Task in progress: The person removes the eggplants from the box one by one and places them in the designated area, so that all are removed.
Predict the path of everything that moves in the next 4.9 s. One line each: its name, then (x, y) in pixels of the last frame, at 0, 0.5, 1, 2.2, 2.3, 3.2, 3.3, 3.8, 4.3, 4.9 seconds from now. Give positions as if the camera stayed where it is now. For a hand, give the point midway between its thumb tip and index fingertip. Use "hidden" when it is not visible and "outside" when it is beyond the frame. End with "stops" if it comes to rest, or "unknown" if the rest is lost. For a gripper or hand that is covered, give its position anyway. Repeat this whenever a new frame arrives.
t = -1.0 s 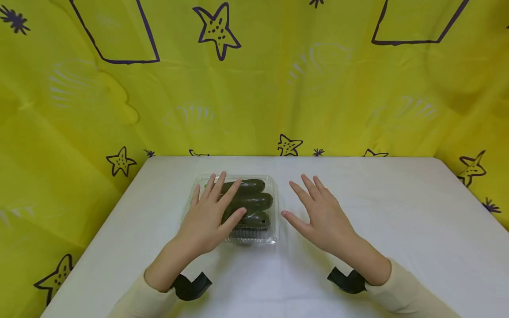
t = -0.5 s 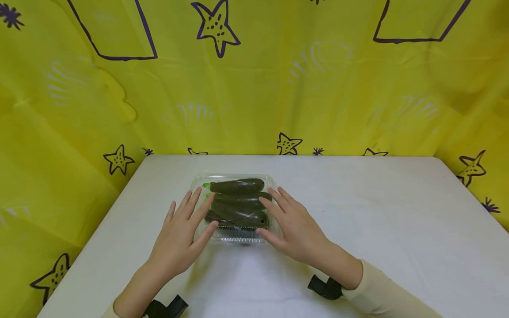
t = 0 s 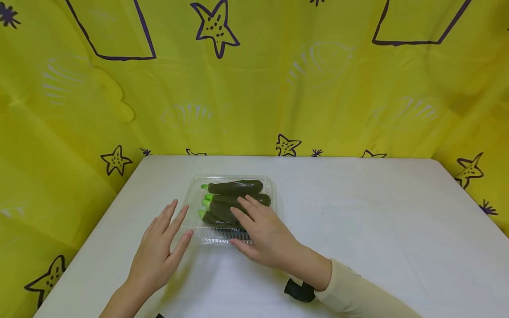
left hand: (194, 220) (180, 221) (172, 222) (175, 238) stops
right hand: (234, 227) (217, 227) (203, 224) (179, 222) stops

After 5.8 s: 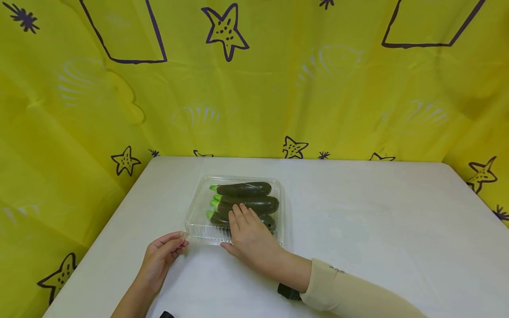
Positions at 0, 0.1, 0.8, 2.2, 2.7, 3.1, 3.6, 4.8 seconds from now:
left hand: (185, 239) (185, 239) (187, 238) (251, 248) stops
right hand: (229, 229) (232, 230) (256, 233) (257, 233) (258, 234) (256, 230) (259, 227) (259, 223)

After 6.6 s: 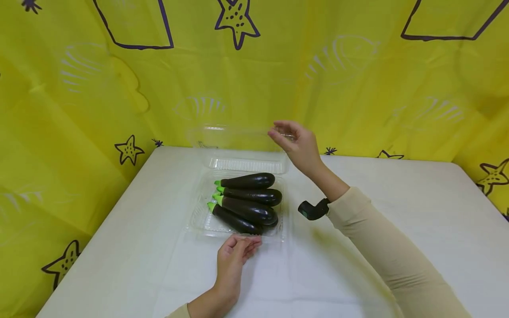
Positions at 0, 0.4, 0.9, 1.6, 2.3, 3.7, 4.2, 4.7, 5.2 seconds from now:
clear plastic clamshell box: (240, 196) (240, 195) (243, 198) (242, 206) stops
left hand: (254, 241) (256, 242) (259, 247) (258, 259) (255, 261) (256, 258) (257, 275) (176, 237) (182, 227)
right hand: (276, 130) (282, 126) (285, 133) (285, 146) (288, 159) (292, 167) (298, 175) (299, 174) (275, 182)

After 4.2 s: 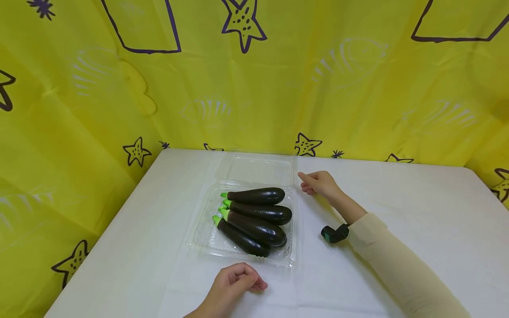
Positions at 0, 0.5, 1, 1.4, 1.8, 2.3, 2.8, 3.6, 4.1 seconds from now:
dark purple eggplant with green stem: (256, 196) (256, 196) (256, 196) (257, 196) (256, 196) (256, 196) (261, 189) (297, 182) (317, 193)
left hand: (262, 280) (181, 239) (188, 230) (194, 232) stops
right hand: (304, 179) (305, 178) (281, 185) (266, 193) (263, 196) (263, 195) (270, 190) (308, 185) (326, 195)

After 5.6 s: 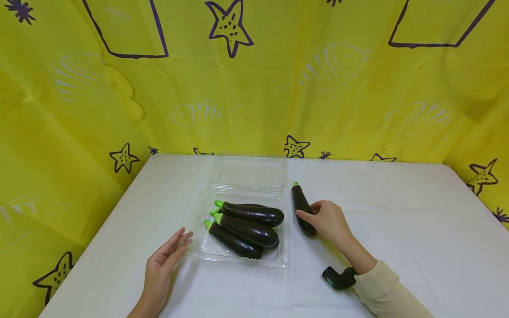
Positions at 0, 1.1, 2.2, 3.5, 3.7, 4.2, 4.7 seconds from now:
dark purple eggplant with green stem: (253, 213) (253, 213) (253, 213) (251, 210) (251, 210) (250, 210) (254, 199)
right hand: (308, 213) (309, 203) (275, 204) (254, 209) (253, 210) (252, 212) (258, 202)

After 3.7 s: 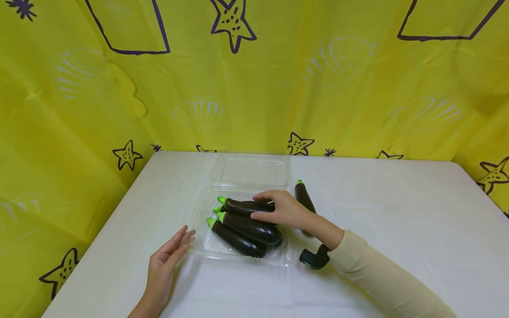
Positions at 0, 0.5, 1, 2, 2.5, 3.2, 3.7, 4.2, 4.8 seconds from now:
dark purple eggplant with green stem: (254, 208) (253, 208) (257, 198) (282, 193) (303, 191) (321, 195) (323, 200) (325, 203) (323, 207)
right hand: (256, 208) (255, 210) (261, 200) (288, 191) (307, 188) (325, 190) (327, 194) (329, 197) (327, 202)

